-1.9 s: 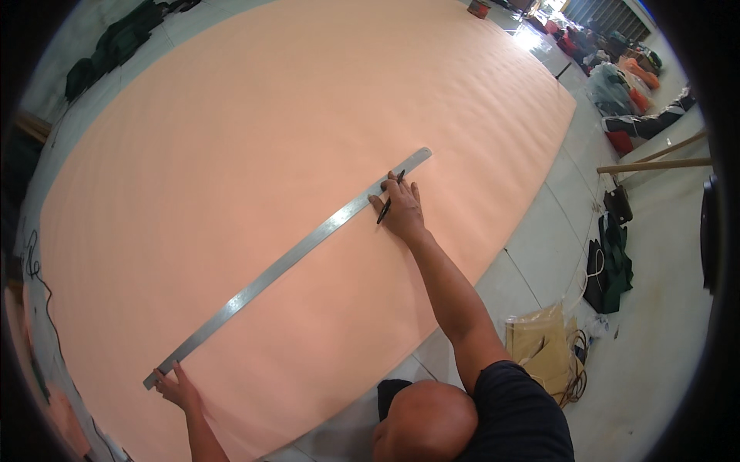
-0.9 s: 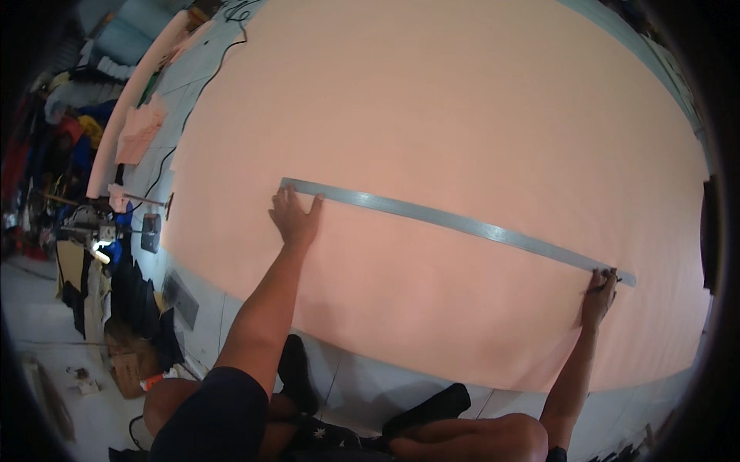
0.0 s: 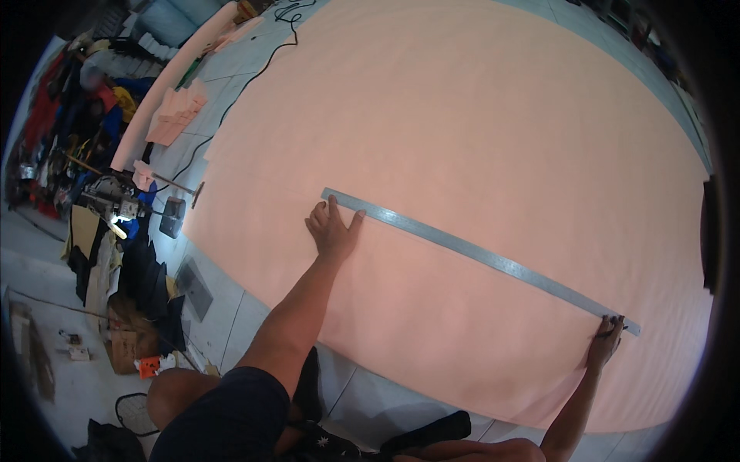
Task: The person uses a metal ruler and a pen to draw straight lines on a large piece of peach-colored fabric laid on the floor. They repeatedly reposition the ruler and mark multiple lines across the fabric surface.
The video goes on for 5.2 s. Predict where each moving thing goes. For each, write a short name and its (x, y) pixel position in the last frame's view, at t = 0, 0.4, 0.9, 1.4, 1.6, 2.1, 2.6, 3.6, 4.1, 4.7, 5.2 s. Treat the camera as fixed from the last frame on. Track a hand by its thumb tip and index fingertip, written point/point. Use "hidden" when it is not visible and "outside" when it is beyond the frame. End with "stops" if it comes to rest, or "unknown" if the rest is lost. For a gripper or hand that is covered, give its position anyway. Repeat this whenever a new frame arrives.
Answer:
long metal ruler: (474, 252) (521, 269) (533, 277) (513, 268) (510, 267) (511, 270) (507, 269) stops
black pen: (610, 330) (609, 331) (611, 334) (643, 351) (652, 346) (647, 352) (631, 334) (623, 330) (614, 323) (601, 312) (652, 344)
left hand: (362, 215)/(329, 198) (352, 194)/(334, 194) (342, 190)/(325, 190) (336, 189)/(320, 189) stops
right hand: (608, 319)/(623, 314) (607, 317)/(617, 317) (608, 320)/(615, 324) (645, 340)/(652, 339) (648, 340)/(643, 342) (646, 342)/(643, 343) (625, 326)/(623, 326) (616, 321)/(614, 323) (605, 314)/(602, 321) (592, 306)/(588, 309) (648, 336)/(643, 340)

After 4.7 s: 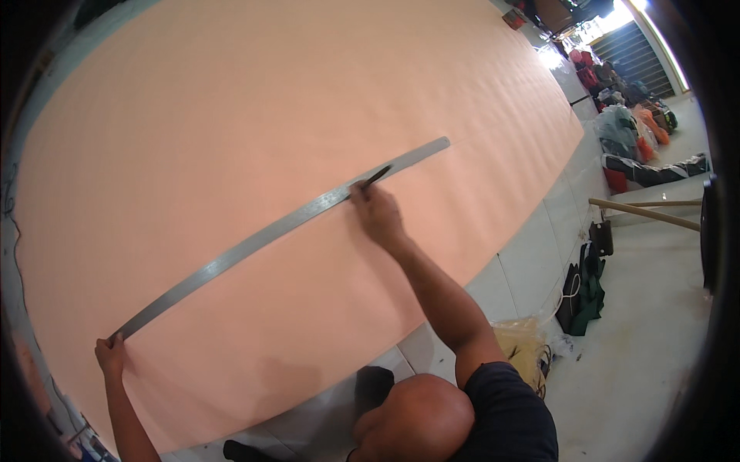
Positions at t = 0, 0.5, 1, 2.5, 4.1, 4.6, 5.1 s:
long metal ruler: (275, 230) (280, 231) (262, 241) (194, 279) (207, 280) (218, 262) (242, 245)
black pen: (370, 181) (467, 139) (291, 233) (214, 264) (279, 238) (342, 199) (270, 320)
left hand: (117, 335)/(110, 346) (117, 333)/(110, 344) (122, 335)/(111, 346) (135, 326)/(104, 305) (136, 334)/(107, 304) (133, 328)/(107, 304) (135, 330)/(127, 317)
right hand: (353, 189)/(356, 192) (453, 139)/(452, 146) (278, 240)/(280, 235) (213, 276)/(210, 269) (258, 256)/(265, 247) (337, 196)/(337, 186) (263, 317)/(259, 304)

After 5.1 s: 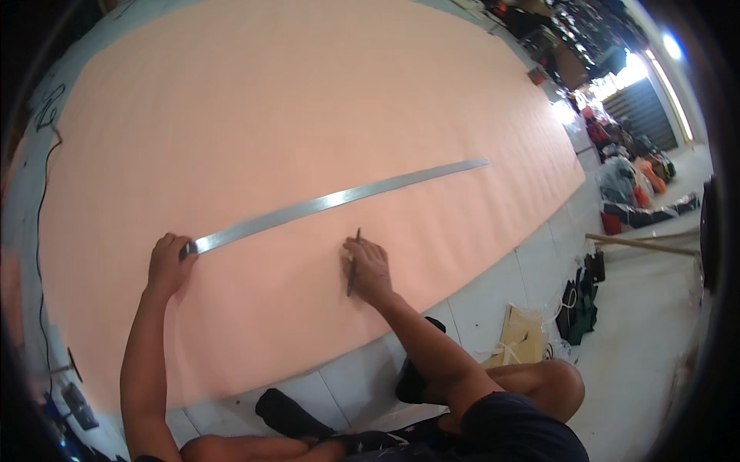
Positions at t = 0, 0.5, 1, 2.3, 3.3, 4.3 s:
long metal ruler: (338, 199) (353, 193) (357, 191) (286, 214) (249, 229) (169, 257)
black pen: (353, 262) (350, 262) (347, 262) (375, 190) (324, 201) (315, 200)
left hand: (193, 258)/(188, 244) (188, 260)/(185, 246) (185, 257)/(184, 244) (104, 302)/(101, 285) (176, 342)/(143, 321) (114, 293)/(97, 284)
right hand: (346, 260)/(347, 246) (344, 261)/(345, 248) (343, 260)/(344, 249) (365, 201)/(363, 189) (313, 214)/(313, 199) (301, 203)/(307, 188)

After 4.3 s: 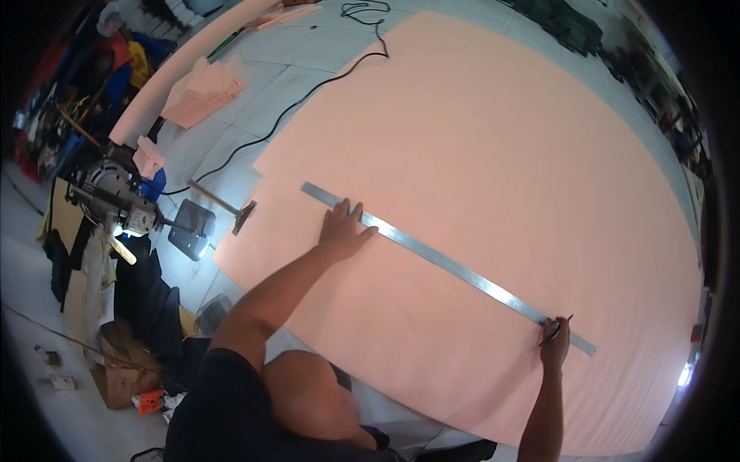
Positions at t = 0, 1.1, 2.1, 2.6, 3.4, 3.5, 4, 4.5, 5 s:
long metal ruler: (449, 264) (403, 245) (429, 259) (423, 259) (418, 252) (414, 250) (385, 230) stops
black pen: (555, 330) (499, 332) (504, 335) stops
left hand: (373, 231)/(358, 204) (302, 189)/(285, 174) (296, 187)/(280, 172) unknown
right hand: (548, 324)/(558, 318) (493, 324)/(508, 315) (498, 325)/(511, 318) (499, 326)/(510, 318) stops

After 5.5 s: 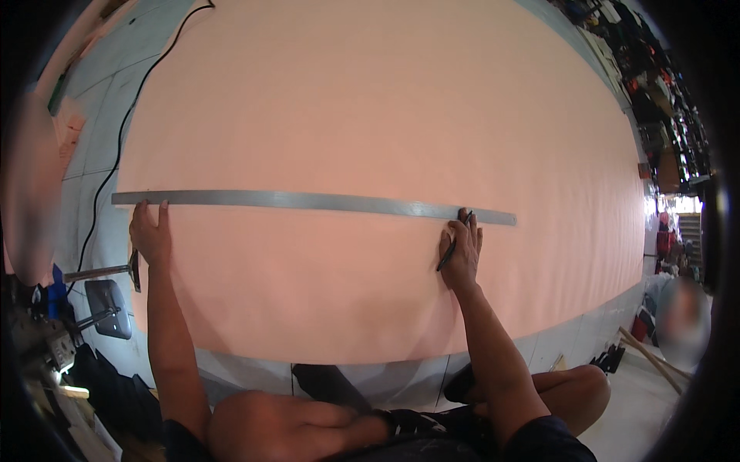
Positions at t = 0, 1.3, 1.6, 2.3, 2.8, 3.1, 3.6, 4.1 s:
long metal ruler: (324, 201) (338, 205) (328, 204) (313, 199) (308, 199) (299, 199) (288, 197) (276, 195)
black pen: (453, 243) (450, 244) (449, 244) (415, 216) (416, 218) (408, 216) (303, 210) (357, 205)
right hand: (444, 236)/(451, 223) (439, 235)/(448, 226) (441, 235)/(450, 223) (391, 219)/(392, 211) (395, 220)/(394, 212) (389, 220)/(387, 212) (296, 216)/(288, 206) (345, 214)/(337, 206)

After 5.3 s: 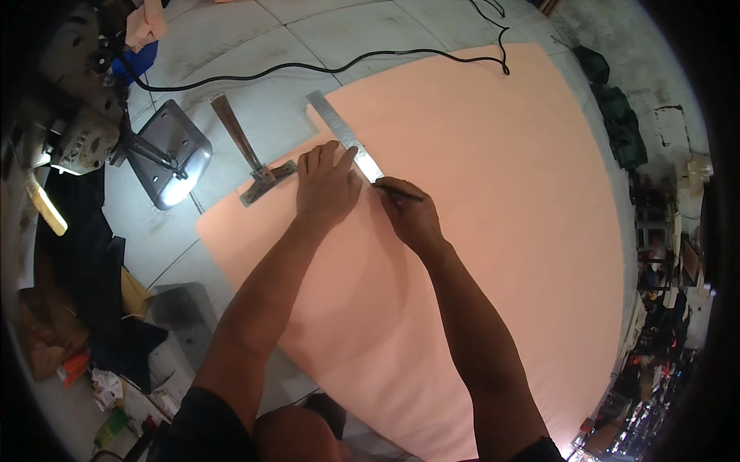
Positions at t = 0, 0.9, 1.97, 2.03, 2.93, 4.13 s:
long metal ruler: (370, 169) (408, 231) (395, 215) (393, 213) (415, 241) (428, 284)
black pen: (398, 192) (385, 169) (336, 103) (334, 102) (390, 172) (527, 395)
left hand: (351, 175)/(351, 148) (368, 190)/(350, 151) (374, 190)/(349, 163) (373, 188)/(348, 162) (366, 183)/(340, 145) (347, 163)/(328, 129)
right hand: (384, 197)/(383, 190) (368, 172)/(366, 169) (321, 108)/(323, 105) (318, 108)/(321, 105) (368, 175)/(366, 173) (520, 391)/(517, 392)

